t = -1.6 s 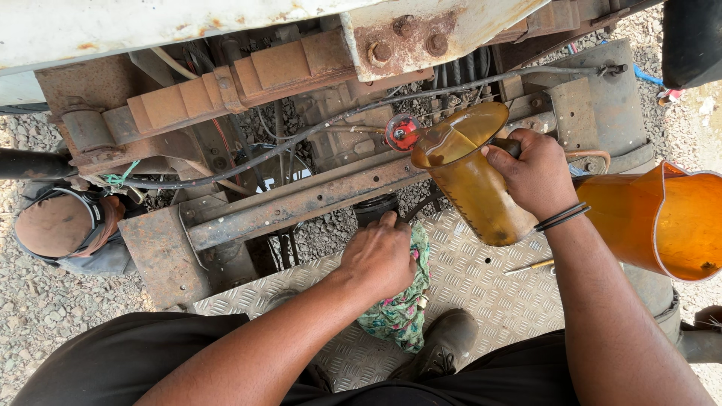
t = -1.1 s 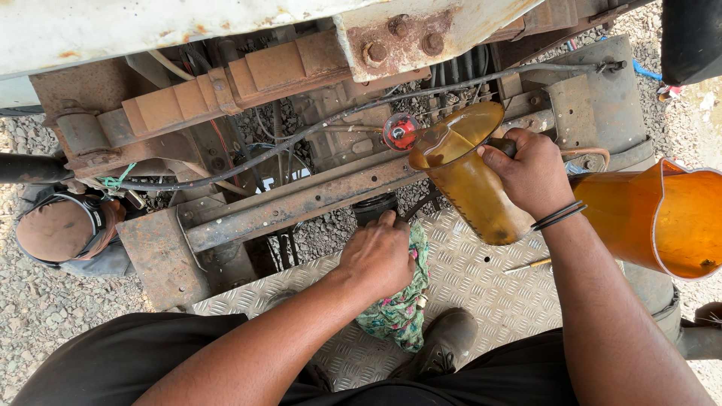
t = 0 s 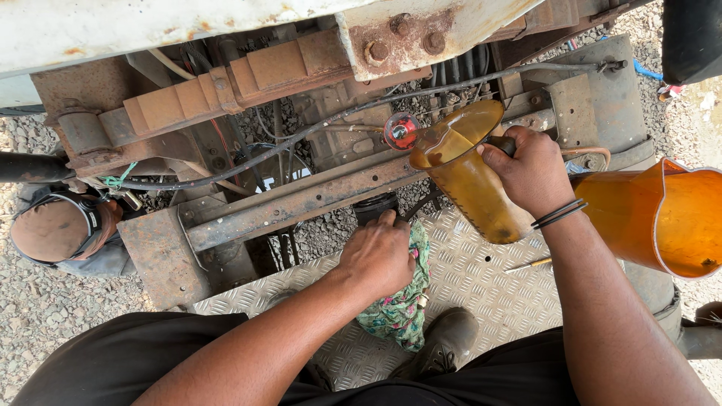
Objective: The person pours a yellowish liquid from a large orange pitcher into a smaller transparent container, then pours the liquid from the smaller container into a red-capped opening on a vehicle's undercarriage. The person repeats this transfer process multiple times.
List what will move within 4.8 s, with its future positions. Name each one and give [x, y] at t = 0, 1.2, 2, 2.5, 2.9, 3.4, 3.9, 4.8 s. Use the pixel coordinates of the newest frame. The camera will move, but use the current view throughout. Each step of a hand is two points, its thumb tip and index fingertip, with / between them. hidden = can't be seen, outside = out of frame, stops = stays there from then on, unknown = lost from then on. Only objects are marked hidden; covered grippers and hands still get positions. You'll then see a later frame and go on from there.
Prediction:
small transparent measuring jug: [472, 170] [469, 166] [469, 162] [469, 158] [467, 157] [465, 156] [464, 156] [461, 150]
right hand: [481, 150]/[502, 151] [476, 149]/[503, 148] [474, 148]/[498, 145] [474, 148]/[497, 145] [470, 149]/[496, 146] [466, 151]/[493, 144] [467, 151]/[494, 144] [463, 150]/[489, 141]

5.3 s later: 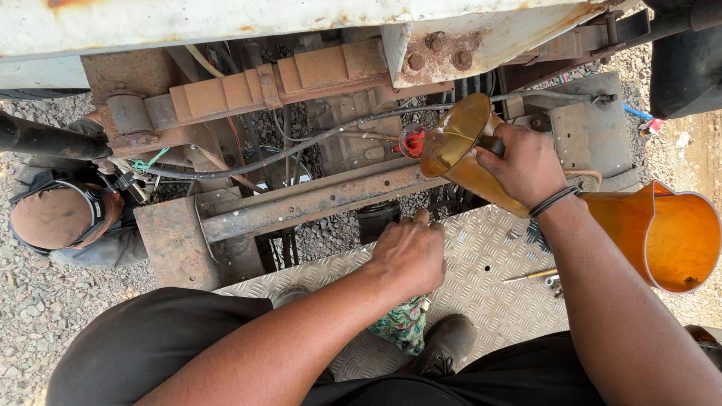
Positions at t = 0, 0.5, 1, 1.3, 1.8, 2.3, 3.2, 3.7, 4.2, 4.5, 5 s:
small transparent measuring jug: [477, 155] [477, 151] [478, 150] [485, 150] [490, 146] stops
right hand: [478, 155]/[498, 146] [478, 152]/[499, 144] [481, 152]/[504, 146] [485, 153]/[507, 141] [481, 151]/[505, 138] [476, 147]/[501, 137] [468, 144]/[492, 133] [461, 143]/[482, 128] [458, 142]/[481, 128] [457, 142]/[478, 125] [454, 142]/[470, 120]

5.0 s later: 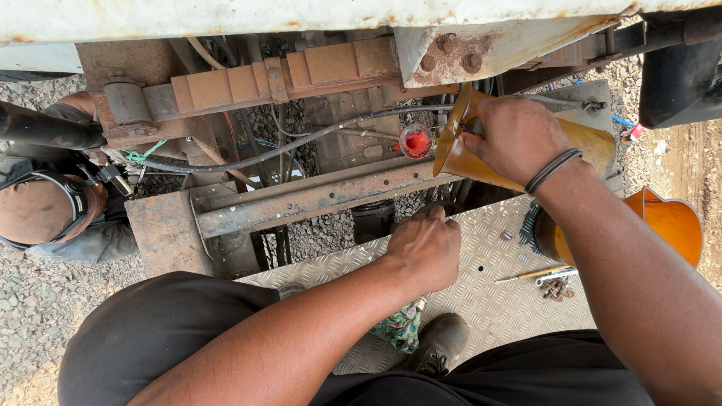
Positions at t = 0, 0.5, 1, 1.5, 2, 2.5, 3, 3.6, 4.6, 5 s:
small transparent measuring jug: [503, 140] [503, 140] [502, 140] [477, 152] [467, 168] [495, 203] [482, 228] stops
large orange pitcher: [664, 226] [664, 226] [664, 226] [664, 226] [664, 226] [664, 226] [689, 233] [612, 213] [715, 269] outside
left hand: [435, 256]/[437, 232] [434, 256]/[437, 231] [433, 257]/[437, 232] [430, 255]/[435, 237] [427, 257]/[431, 233] [446, 254]/[458, 192] [442, 255]/[448, 215] [439, 248]/[444, 218] [451, 264]/[455, 214] [448, 265]/[455, 217]
right hand: [462, 140]/[478, 119] [461, 138]/[479, 118] [459, 139]/[477, 118] [464, 156]/[486, 149] [489, 172]/[501, 179] [502, 257]/[490, 249] [695, 221]/[686, 217] [612, 251]/[612, 244] [708, 221]/[708, 225] [708, 215]/[702, 213]

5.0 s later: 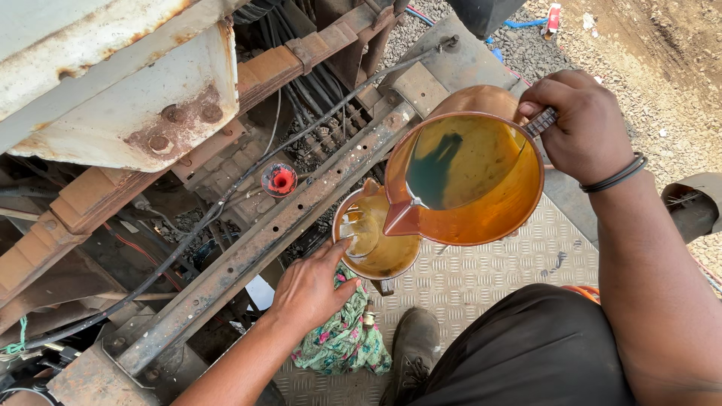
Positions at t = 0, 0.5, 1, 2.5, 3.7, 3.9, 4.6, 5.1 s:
large orange pitcher: [468, 169] [454, 176] [448, 176] [461, 189] [446, 209] [444, 208] [436, 236] [417, 257]
left hand: [355, 284]/[342, 236] [354, 278]/[341, 237] [356, 275]/[341, 235] [355, 274]/[343, 235] [353, 272]/[342, 234] [353, 272]/[342, 233] [347, 273]/[342, 231] [347, 270]/[341, 232]
right hand: [533, 106]/[527, 108] [536, 120]/[516, 114] [537, 129]/[512, 118] [524, 161]/[516, 148] [489, 180]/[493, 171] [482, 182]/[485, 176] [427, 220]/[424, 206] [387, 255]/[393, 233]

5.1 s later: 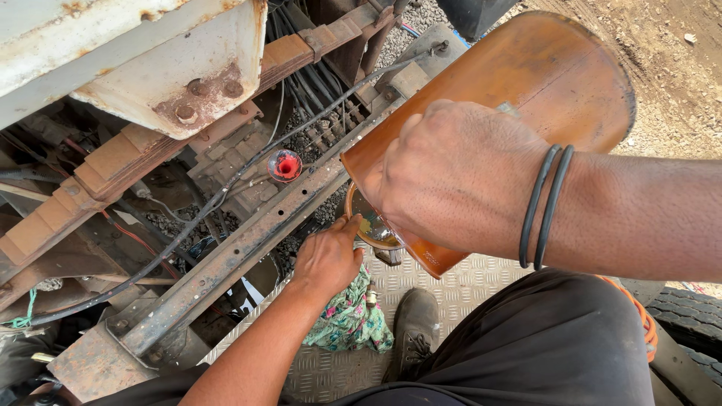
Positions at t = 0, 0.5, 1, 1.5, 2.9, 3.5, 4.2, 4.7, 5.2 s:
large orange pitcher: [496, 133] [493, 135] [486, 143] [490, 139] [494, 155] [486, 166] [496, 174] [529, 136] [510, 132]
right hand: [417, 209]/[423, 188] [405, 213]/[418, 192] [398, 217]/[411, 195] [402, 207]/[412, 186] [434, 163]/[426, 145] [548, 135]/[529, 122] [566, 138]/[561, 133] [602, 143]/[602, 134] [546, 167]/[542, 171]

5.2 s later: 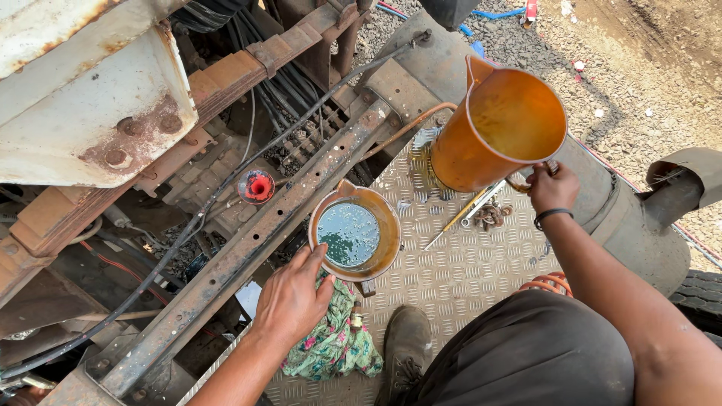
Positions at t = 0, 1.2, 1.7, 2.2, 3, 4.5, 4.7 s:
small transparent measuring jug: [354, 232] [353, 245] [325, 226] [297, 197] [319, 175] [328, 179] [330, 180]
large orange pitcher: [499, 130] [483, 146] stops
left hand: [327, 278]/[316, 244] [319, 254]/[314, 263] [296, 249]/[297, 262] [274, 229]/[274, 229] [311, 247]/[308, 261] [314, 273]/[303, 270] [314, 273]/[303, 268]
right hand: [539, 165]/[535, 169] [365, 227]/[376, 187] [373, 271]/[387, 239] [338, 237]/[340, 232] [356, 180]/[354, 176] [347, 171]/[358, 177] [348, 172]/[358, 177]

